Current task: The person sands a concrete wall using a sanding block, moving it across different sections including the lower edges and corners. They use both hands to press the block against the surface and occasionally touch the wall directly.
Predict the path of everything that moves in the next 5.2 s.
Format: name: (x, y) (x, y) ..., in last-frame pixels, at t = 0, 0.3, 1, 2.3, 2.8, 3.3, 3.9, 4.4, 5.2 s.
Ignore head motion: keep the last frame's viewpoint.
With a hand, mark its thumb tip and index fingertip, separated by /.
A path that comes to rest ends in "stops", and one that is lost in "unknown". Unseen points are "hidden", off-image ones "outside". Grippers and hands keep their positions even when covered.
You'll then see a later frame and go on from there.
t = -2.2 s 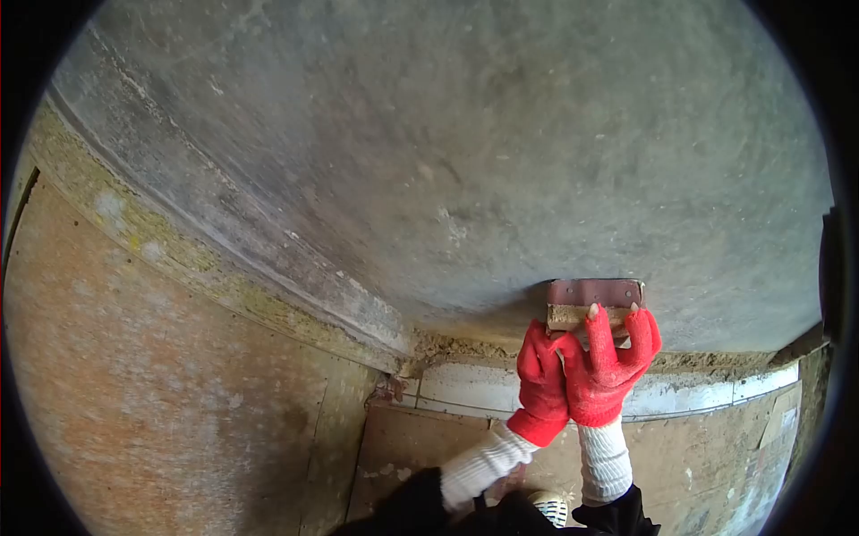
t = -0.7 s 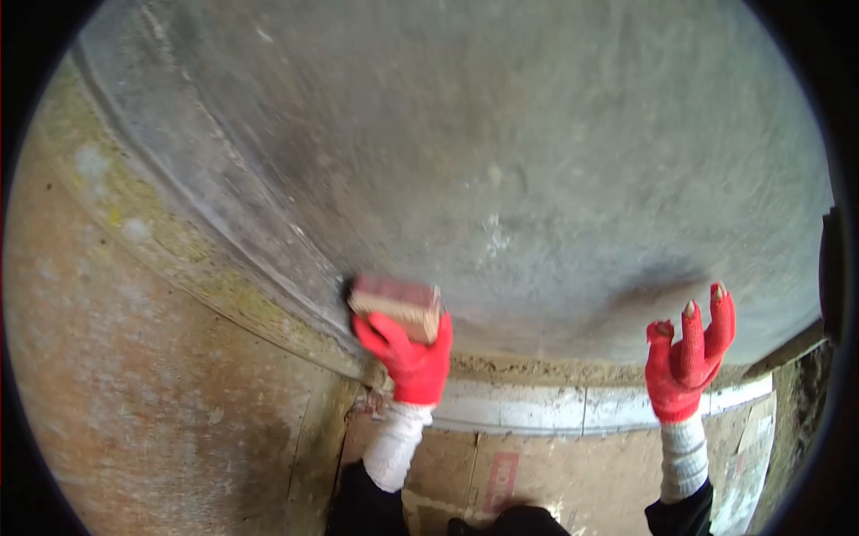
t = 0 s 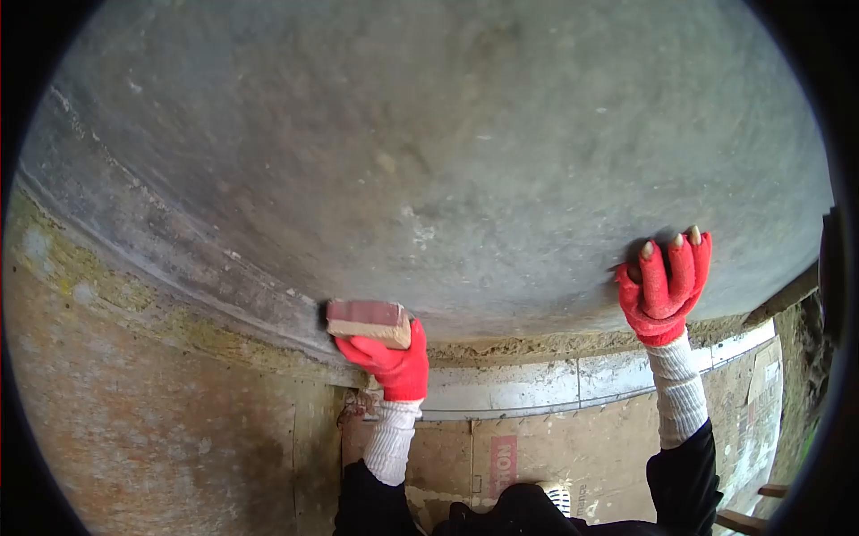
wooden sanding block with reddish sandpaper: (368, 323) (349, 303) (370, 292) (603, 306) (647, 277) (618, 290) (570, 320) (602, 294) (579, 290)
left hand: (403, 308)/(335, 316) (390, 296)/(306, 300) (421, 297)/(335, 303) (459, 333)/(398, 318) (454, 303)/(363, 304) (450, 301)/(355, 304) (445, 299)/(360, 304) (449, 301)/(363, 304) (452, 303)/(360, 308)
right hand: (626, 258)/(638, 240) (623, 258)/(635, 238) (625, 259)/(634, 242) (559, 320)/(641, 314) (578, 293)/(666, 292) (554, 306)/(644, 299) (534, 333)/(579, 327) (539, 317)/(624, 309) (512, 320)/(600, 304)

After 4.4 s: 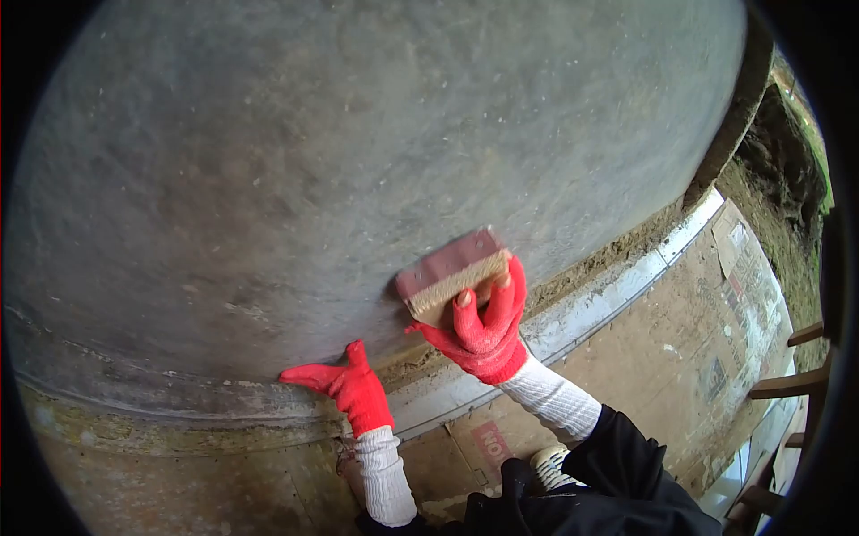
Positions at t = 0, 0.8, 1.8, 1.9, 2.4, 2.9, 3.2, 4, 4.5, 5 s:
wooden sanding block with reddish sandpaper: (454, 279) (423, 287) (409, 305) (408, 307) (297, 343) (314, 370) (275, 371) (251, 375) (284, 380) (311, 378)
left hand: (350, 337)/(285, 369) (354, 337)/(285, 372) (462, 331)/(411, 334) (453, 333)/(402, 339) (364, 321)/(302, 362) (356, 347)/(290, 382) (326, 356)/(260, 392) (297, 358)/(227, 389) (325, 358)/(262, 389) (339, 360)/(285, 386)
right hand: (417, 321)/(460, 290) (392, 335)/(422, 300) (419, 347)/(416, 317) (406, 342)/(418, 315) (492, 288)/(506, 239) (511, 281)/(514, 234) (520, 286)/(512, 242) (529, 192)/(535, 160) stops

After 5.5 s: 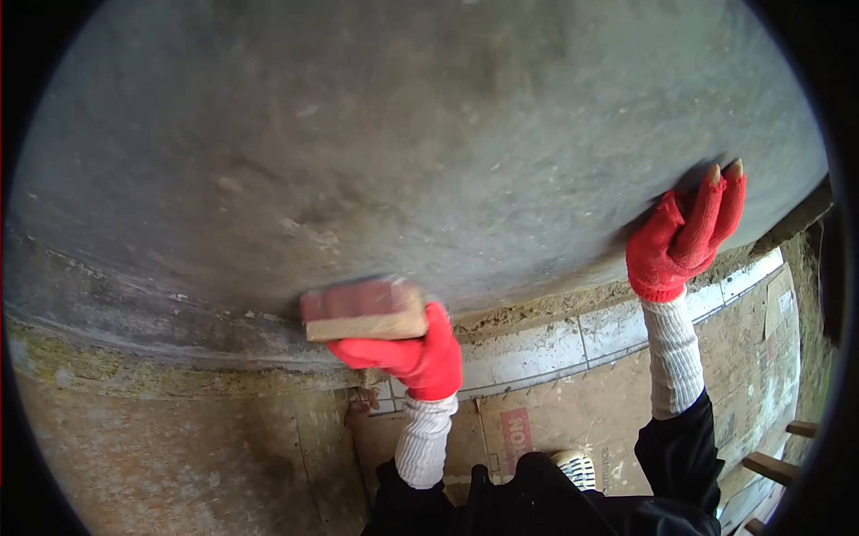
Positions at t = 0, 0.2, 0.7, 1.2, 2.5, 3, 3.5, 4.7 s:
wooden sanding block with reddish sandpaper: (364, 311) (402, 320) (431, 310) (544, 285) (481, 290) (794, 181) (663, 261) (507, 290)
left hand: (423, 296)/(329, 324) (450, 303)/(370, 324) (486, 299)/(398, 329) (505, 363)/(443, 324) (524, 389)/(541, 370) (320, 361)/(317, 323) (264, 425)/(256, 375) (325, 389)/(327, 346)
right hand: (675, 190)/(709, 157) (679, 189)/(709, 157) (611, 247)/(639, 230) (524, 311)/(552, 279) (498, 320)/(476, 304) unknown

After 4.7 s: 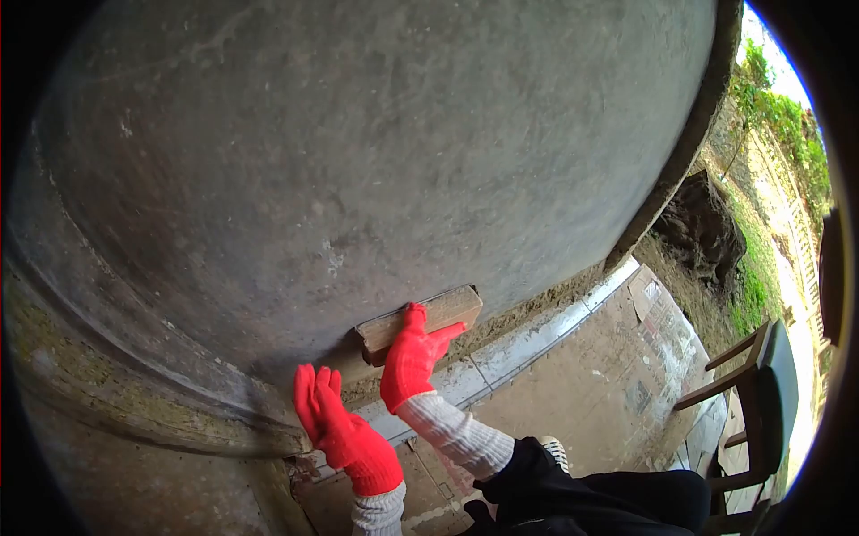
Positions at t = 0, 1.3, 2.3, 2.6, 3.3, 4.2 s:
wooden sanding block with reddish sandpaper: (417, 323) (437, 321) (437, 326) (497, 305) (299, 360) (336, 368)
left hand: (319, 389)/(306, 365) (316, 391)/(292, 367) (300, 409)/(285, 376) (296, 421)/(272, 388) (275, 432)/(243, 400) (255, 471)/(214, 441)
right hand: (417, 302)/(468, 322) (438, 301)/(479, 320) (431, 311)/(466, 325) (509, 284)/(518, 297) (315, 377)/(279, 378) (348, 375)/(314, 386)

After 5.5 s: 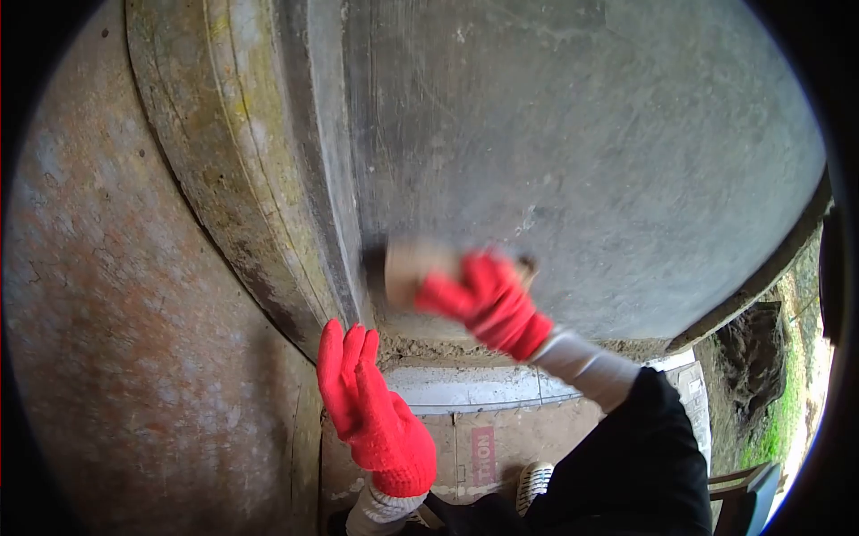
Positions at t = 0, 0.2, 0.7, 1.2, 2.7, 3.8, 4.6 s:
wooden sanding block with reddish sandpaper: (454, 273) (472, 291) (467, 276) (454, 296) (530, 289) (549, 294) (556, 301)
left hand: (366, 368)/(332, 326) (387, 373)/(357, 333) (366, 379)/(353, 329) (378, 382)/(367, 332) (446, 364)/(419, 323) (462, 313)/(428, 297) (460, 318)/(427, 305)
right hand: (459, 293)/(432, 266) (464, 306)/(441, 294) (455, 296)/(441, 267) (444, 313)/(430, 298) (519, 310)/(514, 295) (535, 316)/(560, 303) (537, 318)/(564, 308)

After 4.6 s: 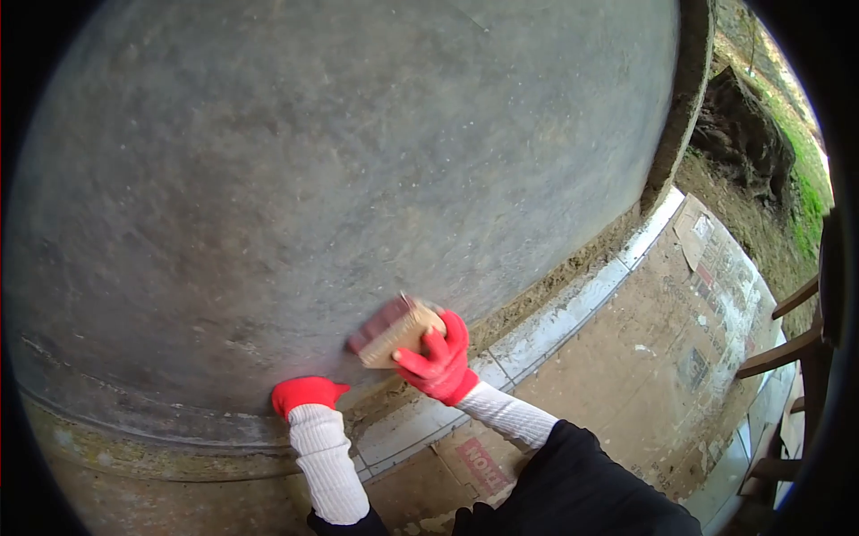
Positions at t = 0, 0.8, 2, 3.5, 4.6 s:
wooden sanding block with reddish sandpaper: (396, 332) (434, 316) (484, 283) (460, 243) (398, 344)
right hand: (399, 353)/(392, 349) (422, 342)/(432, 327) (459, 309)/(495, 284) (432, 286)/(468, 257) (398, 355)/(380, 359)

